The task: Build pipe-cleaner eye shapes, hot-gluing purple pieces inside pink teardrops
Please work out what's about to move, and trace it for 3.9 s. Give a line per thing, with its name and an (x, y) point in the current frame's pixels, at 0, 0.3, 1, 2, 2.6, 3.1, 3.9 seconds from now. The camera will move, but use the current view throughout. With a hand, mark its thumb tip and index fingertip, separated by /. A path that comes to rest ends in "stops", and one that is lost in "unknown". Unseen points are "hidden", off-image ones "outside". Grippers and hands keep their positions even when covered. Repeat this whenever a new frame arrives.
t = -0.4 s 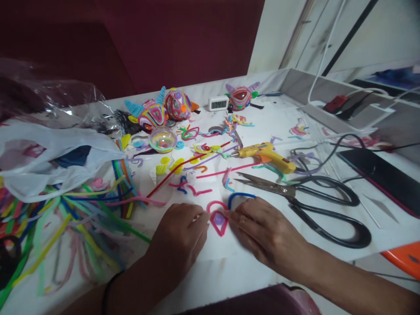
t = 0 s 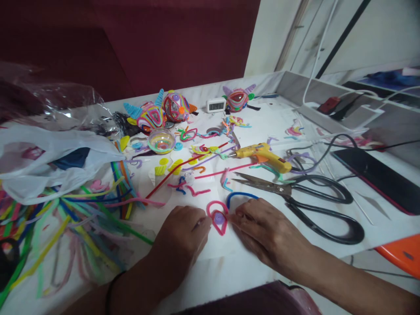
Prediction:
left hand: (205, 223)/(211, 225) (207, 224)/(212, 226) (212, 228)/(219, 220) (209, 232)/(218, 221) (212, 231)/(218, 222) (212, 236)/(219, 223) (212, 228)/(219, 220)
right hand: (239, 228)/(226, 223) (234, 234)/(223, 225) (233, 232)/(218, 221) (232, 234)/(216, 220) (229, 233)/(218, 223) (231, 232)/(219, 220) (269, 218)/(266, 221)

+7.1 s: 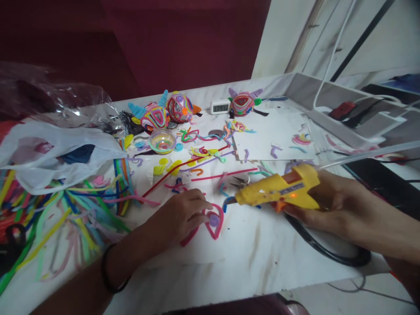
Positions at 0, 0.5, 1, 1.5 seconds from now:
yellow hot glue gun: (281, 190) (267, 202) (265, 207) (273, 205)
left hand: (209, 214)/(215, 213) (207, 224)/(211, 220) (211, 227)/(215, 217) (212, 222)/(213, 219)
right hand: (281, 205)/(285, 195) (276, 218)/(272, 209) (273, 227)/(267, 209) (278, 224)/(273, 208)

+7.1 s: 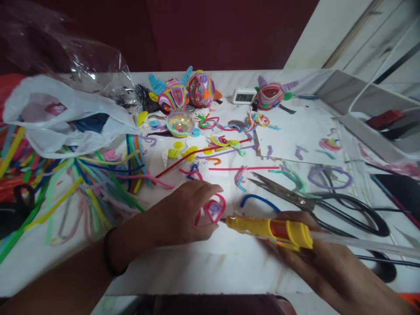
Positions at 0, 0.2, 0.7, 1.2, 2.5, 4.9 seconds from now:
yellow hot glue gun: (274, 230) (273, 230) (271, 229) (271, 229) (275, 230) (275, 181)
right hand: (277, 248)/(266, 240) (277, 246)/(265, 239) (277, 246)/(267, 235) (276, 244)/(268, 235) (280, 246)/(276, 243) (284, 191)/(291, 176)

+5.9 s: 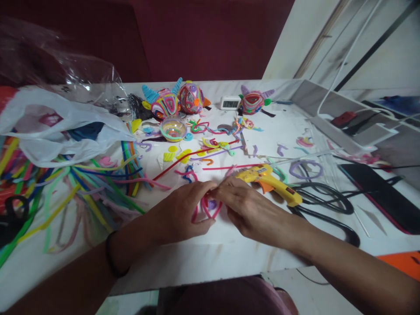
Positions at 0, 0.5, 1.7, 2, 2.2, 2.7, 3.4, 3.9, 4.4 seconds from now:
pink pipe-cleaner teardrop: (211, 206) (212, 204) (205, 191) stops
purple coil with red trim: (212, 204) (213, 204) (210, 204) (210, 204) (210, 204) (225, 207) (218, 217) (213, 215) (212, 213)
left hand: (208, 215)/(220, 189) (210, 214)/(217, 186) (199, 188)/(202, 192) (198, 188)/(201, 192) (199, 188)/(201, 192) (200, 189)/(203, 191) (204, 193)/(207, 195) stops
right hand: (228, 206)/(211, 208) (226, 206)/(215, 210) (215, 208)/(212, 207) (216, 203)/(216, 208) (217, 202)/(217, 207) (230, 204)/(231, 212) (221, 212)/(222, 220) (216, 211)/(219, 219) (218, 218)/(215, 220)

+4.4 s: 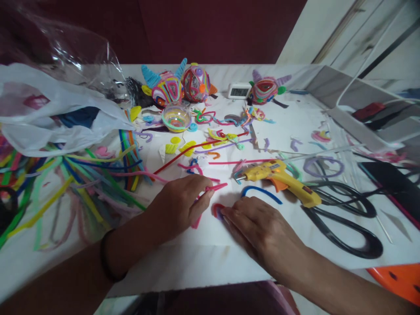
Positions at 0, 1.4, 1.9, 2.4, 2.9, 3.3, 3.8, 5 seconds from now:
pink pipe-cleaner teardrop: (213, 188) (223, 204) (223, 213) (221, 211) (226, 206) (240, 202) (242, 202) (222, 209)
left hand: (209, 192)/(213, 192) (219, 209)/(216, 218) (231, 234)/(218, 207) (219, 234)/(213, 203) (220, 227)/(211, 202) (223, 218)/(217, 207) (223, 213)/(221, 210) (218, 195)/(218, 192)
right hand: (226, 218)/(222, 219) (238, 210)/(226, 203) (232, 215)/(222, 209) (234, 215)/(223, 205) (241, 210)/(233, 202) (257, 206)/(247, 199) (259, 207)/(249, 200) (241, 213)/(230, 202)

